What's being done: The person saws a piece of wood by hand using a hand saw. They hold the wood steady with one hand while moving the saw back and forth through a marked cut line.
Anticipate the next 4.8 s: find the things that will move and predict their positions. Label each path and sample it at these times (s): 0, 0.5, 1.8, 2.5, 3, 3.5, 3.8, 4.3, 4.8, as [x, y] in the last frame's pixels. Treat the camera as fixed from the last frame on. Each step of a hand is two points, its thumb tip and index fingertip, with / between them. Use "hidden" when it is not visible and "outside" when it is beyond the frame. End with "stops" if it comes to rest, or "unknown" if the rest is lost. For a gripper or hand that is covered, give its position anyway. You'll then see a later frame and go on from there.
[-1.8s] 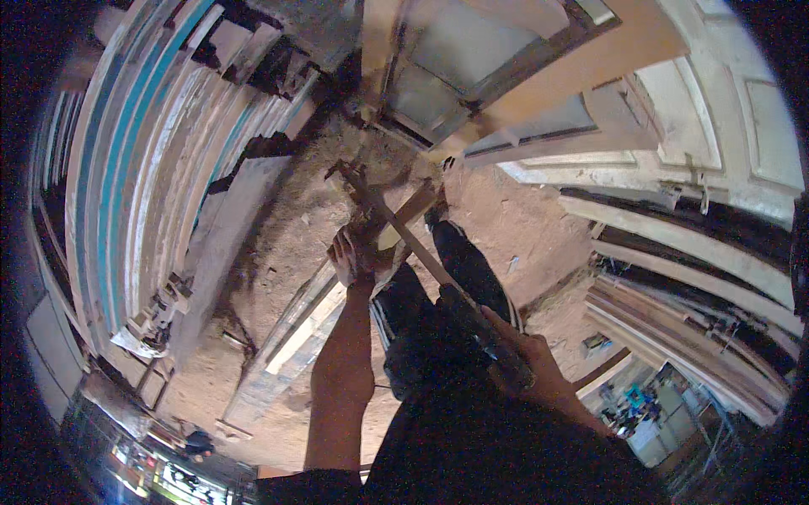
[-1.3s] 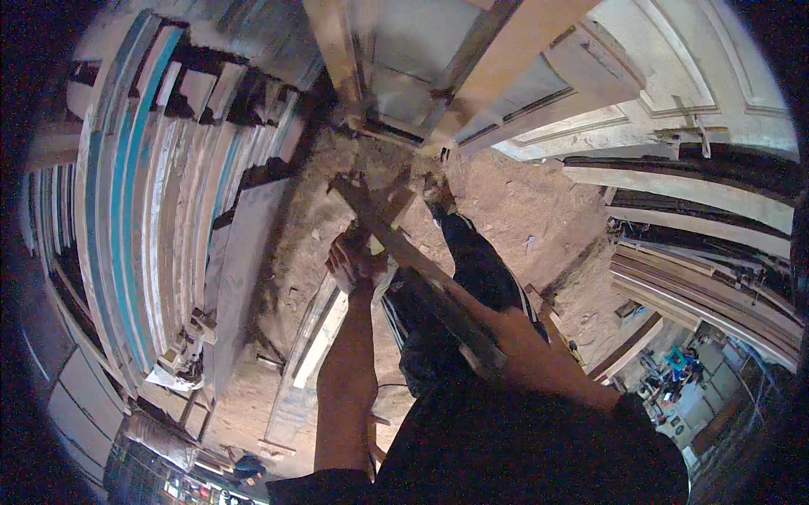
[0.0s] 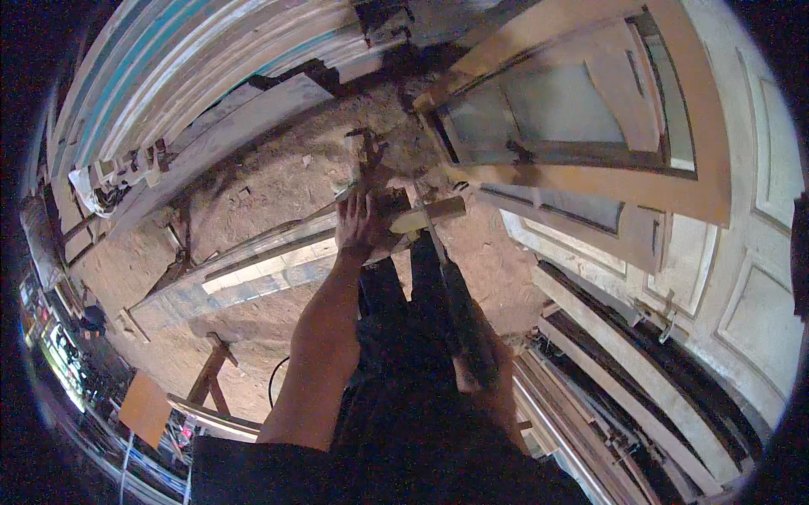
hand saw with dark handle: [447, 271] [429, 236] [436, 252] [436, 262] [444, 283] [434, 245] [444, 268] [435, 234] [449, 287]
left hand: [386, 223]/[369, 192] [383, 234]/[361, 194] [380, 219]/[368, 191] [375, 215]/[365, 191] [367, 217]/[358, 189] [377, 228]/[369, 194] [374, 221]/[366, 192] [378, 229]/[372, 195] [396, 230]/[370, 189]
right hand: [450, 349]/[472, 303] [442, 310]/[451, 266] [442, 330]/[455, 281] [432, 343]/[459, 287] [429, 355]/[463, 296] [441, 327]/[458, 274] [451, 336]/[464, 293] [446, 313]/[464, 275] [448, 339]/[463, 299]

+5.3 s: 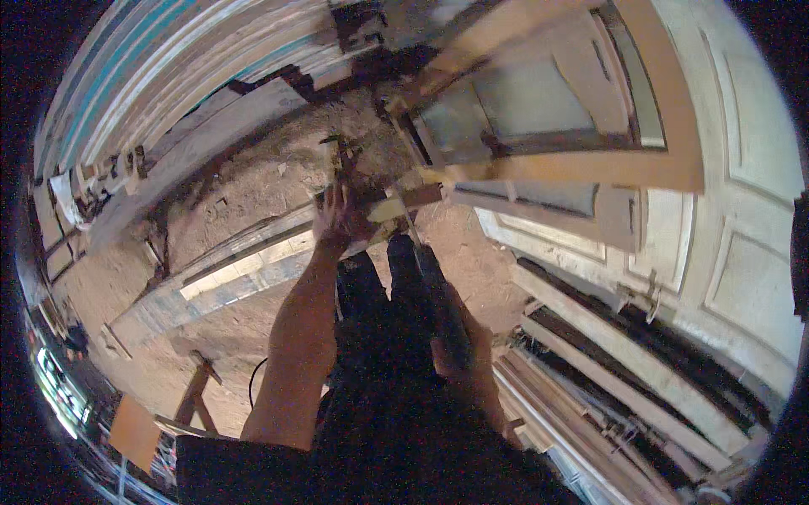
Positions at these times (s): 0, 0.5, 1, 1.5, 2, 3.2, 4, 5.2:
hand saw with dark handle: [430, 269] [401, 240] [405, 238] [406, 226] [405, 233] [437, 277] [420, 273] [412, 232]
left hand: [362, 216]/[343, 184] [345, 209]/[334, 188] [352, 214]/[338, 185] [375, 219]/[348, 177] [368, 208]/[342, 174] [365, 224]/[342, 179] [358, 222]/[339, 186] [337, 209]/[324, 181]
right hand: [434, 338]/[445, 290] [407, 315]/[425, 263] [413, 311]/[424, 262] [418, 284]/[422, 251] [414, 283]/[417, 267] [447, 346]/[456, 303] [437, 342]/[447, 295] [407, 321]/[427, 271]

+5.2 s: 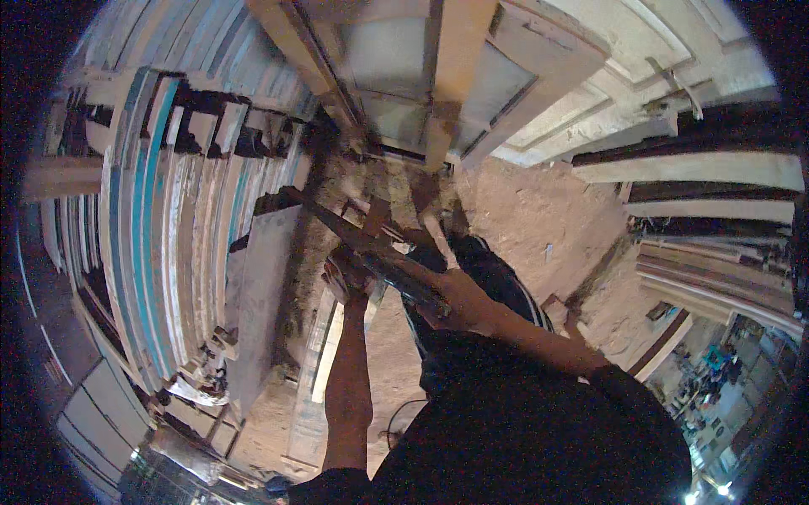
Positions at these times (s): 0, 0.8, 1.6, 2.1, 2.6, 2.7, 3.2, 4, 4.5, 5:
hand saw with dark handle: [372, 252] [401, 270] [410, 286] [428, 293] [366, 255] [376, 252] [372, 251] [358, 247] [367, 263] [398, 266]
left hand: [361, 262]/[337, 252] [354, 268]/[323, 253] [364, 266]/[335, 246] [384, 258]/[346, 243] [391, 255]/[355, 238] [391, 255]/[354, 239] [397, 258]/[353, 243] [395, 251]/[352, 242] [400, 252]/[358, 242] [398, 251]/[362, 240]
right hand: [431, 320]/[408, 271] [453, 339]/[419, 288] [466, 351]/[449, 300] [470, 333]/[449, 291] [432, 308]/[404, 270] [438, 307]/[412, 269] [431, 307]/[409, 270] [414, 296]/[395, 258] [420, 315]/[404, 276] [456, 323]/[438, 282]

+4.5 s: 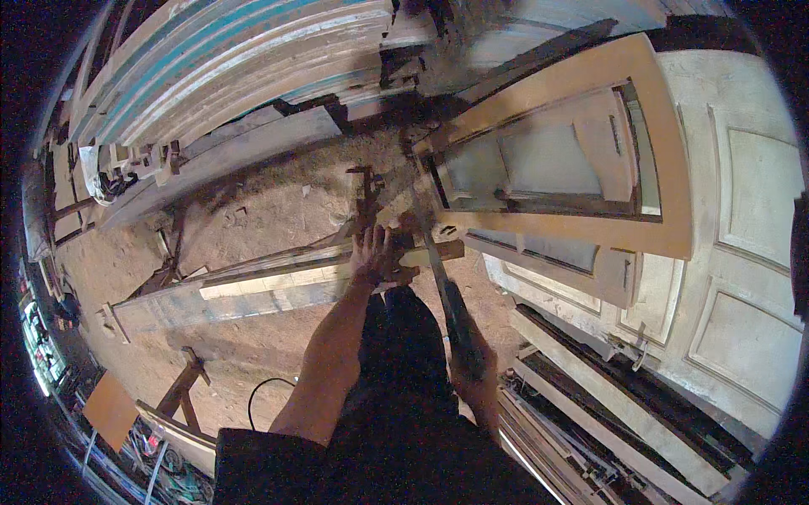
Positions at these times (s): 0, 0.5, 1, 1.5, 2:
hand saw with dark handle: [446, 283] [460, 305] [459, 296] [456, 305] [456, 296]
right hand: [453, 352]/[463, 318] [466, 375]/[476, 341] [458, 368]/[471, 329] [461, 379]/[470, 344] [459, 365]/[471, 325]

